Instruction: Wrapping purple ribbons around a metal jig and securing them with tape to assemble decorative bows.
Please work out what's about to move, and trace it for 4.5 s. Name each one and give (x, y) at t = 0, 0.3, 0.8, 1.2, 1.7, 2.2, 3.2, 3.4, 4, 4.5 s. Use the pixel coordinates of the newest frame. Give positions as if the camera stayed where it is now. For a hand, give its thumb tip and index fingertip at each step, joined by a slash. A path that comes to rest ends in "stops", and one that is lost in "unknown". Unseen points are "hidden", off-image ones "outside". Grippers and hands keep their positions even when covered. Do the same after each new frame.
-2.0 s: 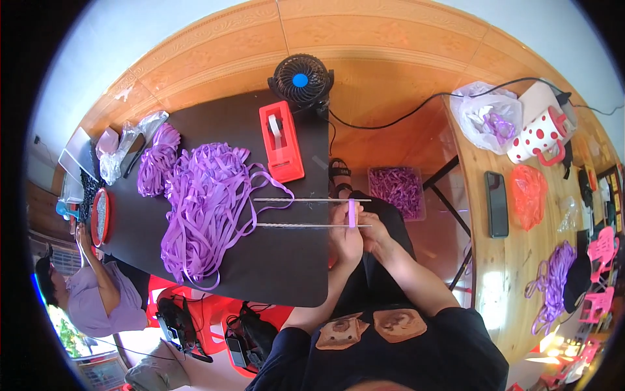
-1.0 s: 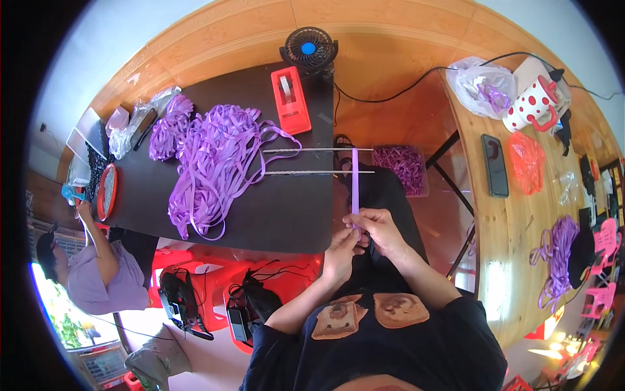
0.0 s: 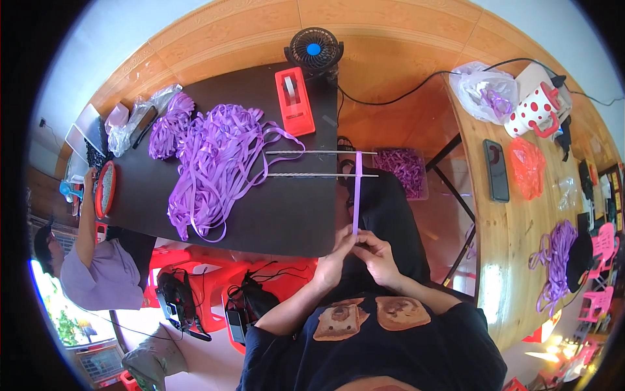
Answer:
purple ribbon loop: (357, 194) (357, 192) (356, 191) (359, 193) (362, 152) (359, 167) stops
left hand: (351, 237)/(355, 228) (356, 233)/(356, 230) (354, 234)/(352, 231) (355, 243)/(355, 239) (369, 208)/(367, 198) (357, 170)/(347, 155) (334, 175)/(357, 174) (330, 177)/(362, 177) (331, 174)/(363, 178) (329, 169)/(368, 175)
right hand: (354, 250)/(349, 242) (358, 256)/(352, 242) (371, 227)/(367, 217) (362, 229)/(356, 220) (365, 138)/(370, 141) (357, 156)/(355, 160) (387, 187)/(383, 186) (366, 184)/(361, 191) (360, 182)/(357, 190) (321, 114)/(326, 117)

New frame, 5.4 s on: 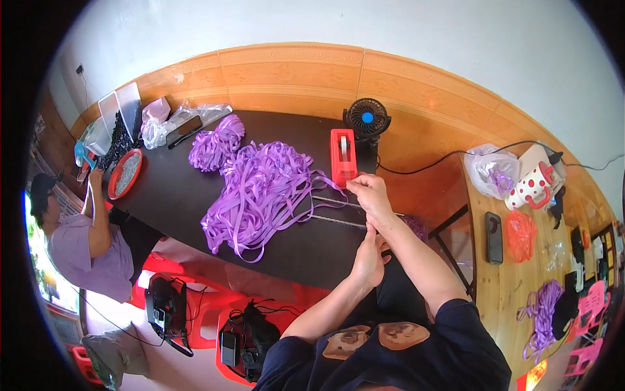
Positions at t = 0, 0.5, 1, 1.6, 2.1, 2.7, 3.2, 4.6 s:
piece of clear tape: (346, 182) (388, 209) (385, 220) hidden hidden hidden hidden hidden
right hand: (346, 184)/(348, 188) (392, 211)/(393, 215) (392, 227)/(395, 230) (383, 228)/(391, 230) (381, 226)/(390, 226) (391, 230)/(386, 229) (379, 229)/(370, 224) (385, 223)/(380, 205)

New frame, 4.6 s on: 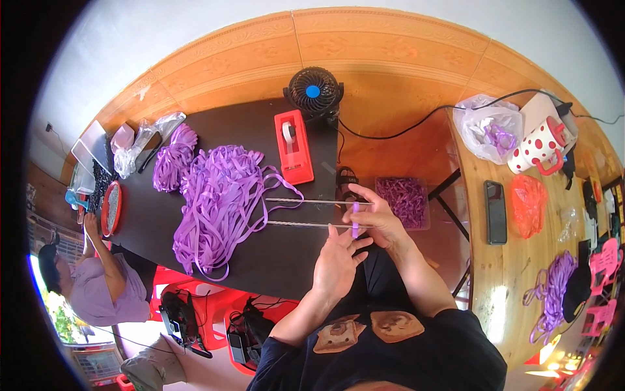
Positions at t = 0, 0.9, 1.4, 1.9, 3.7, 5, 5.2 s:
purple ribbon loop: (355, 220) (355, 220) (356, 221) (355, 219) (421, 185) hidden hidden
purple ribbon loop: hidden hidden hidden hidden (256, 206) (252, 216) (251, 274)
right hand: (354, 215)/(351, 189) (352, 224)/(355, 188) (364, 215)/(356, 191) (373, 211)/(351, 192) (426, 179)/(424, 169) (399, 239)/(398, 231) (340, 303)/(343, 247)

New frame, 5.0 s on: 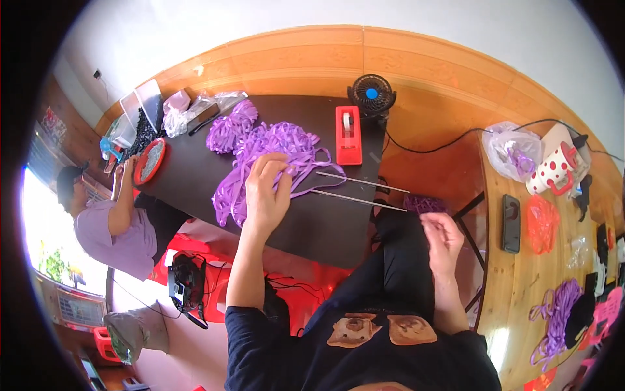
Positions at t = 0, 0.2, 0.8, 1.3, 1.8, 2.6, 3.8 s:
purple ribbon loop: (308, 174) (303, 212) (413, 227) (416, 249) (430, 244) (412, 238) (390, 201)
left hand: (290, 174)/(289, 169) (371, 241)/(376, 228) (404, 220)/(412, 214) (407, 258)/(411, 259) (415, 255)/(421, 259) (408, 247)/(413, 247) (387, 217)/(389, 213)
right hand: (427, 225)/(427, 218) (373, 260)/(388, 202) (412, 238)/(407, 225) (447, 241)/(444, 246) (457, 214)/(451, 217) (418, 235)/(418, 224) (390, 191)/(390, 183)

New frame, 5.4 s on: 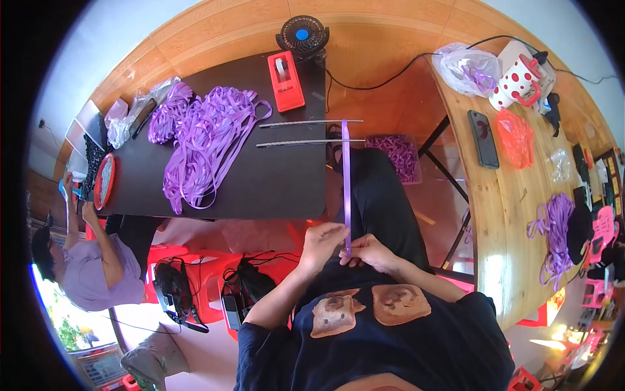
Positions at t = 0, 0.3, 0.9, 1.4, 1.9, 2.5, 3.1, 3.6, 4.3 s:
purple ribbon loop: (347, 190) (346, 190) (350, 185) (351, 184) (349, 182) (347, 104) (345, 129) (347, 149) (349, 162)
left hand: (347, 232)/(348, 228) (349, 219)/(344, 214) (351, 222)/(351, 224) (354, 228)/(356, 227) (340, 221)/(350, 222) (356, 174)/(361, 170) (348, 142)/(337, 128) (346, 148)/(351, 143) (349, 202)/(356, 202)
right hand: (342, 251)/(342, 257) (346, 253)/(342, 256) (369, 219)/(370, 207) (357, 203)/(350, 190) (355, 210)/(350, 196) (349, 91)/(344, 96) (339, 120)/(338, 126) (342, 156)/(338, 162) (346, 184)/(345, 189)

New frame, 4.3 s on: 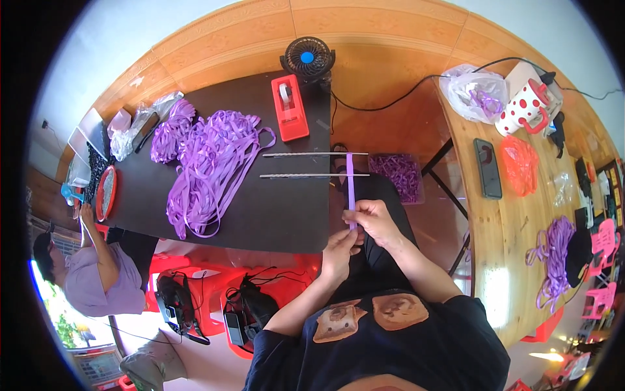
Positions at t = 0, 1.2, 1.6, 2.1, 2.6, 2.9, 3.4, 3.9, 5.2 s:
purple ribbon loop: (352, 192) (351, 197) (348, 164) (349, 159) (349, 174) (347, 170) (346, 169) (347, 170) (352, 171)
left hand: (351, 232)/(358, 231) (343, 244)/(351, 242) (358, 215)/(358, 205) (348, 173)/(338, 160) (350, 174)/(352, 166) (347, 182)/(352, 179) (333, 174)/(349, 176) (326, 176)/(349, 179) (328, 172)/(359, 177)
right hand: (348, 214)/(347, 219) (355, 238)/(351, 227) (357, 168)/(355, 159) (343, 143)/(346, 149) (351, 178)/(350, 183) (361, 189)/(355, 191) (349, 185)/(345, 188) (346, 186)/(344, 192) (299, 112)/(303, 121)

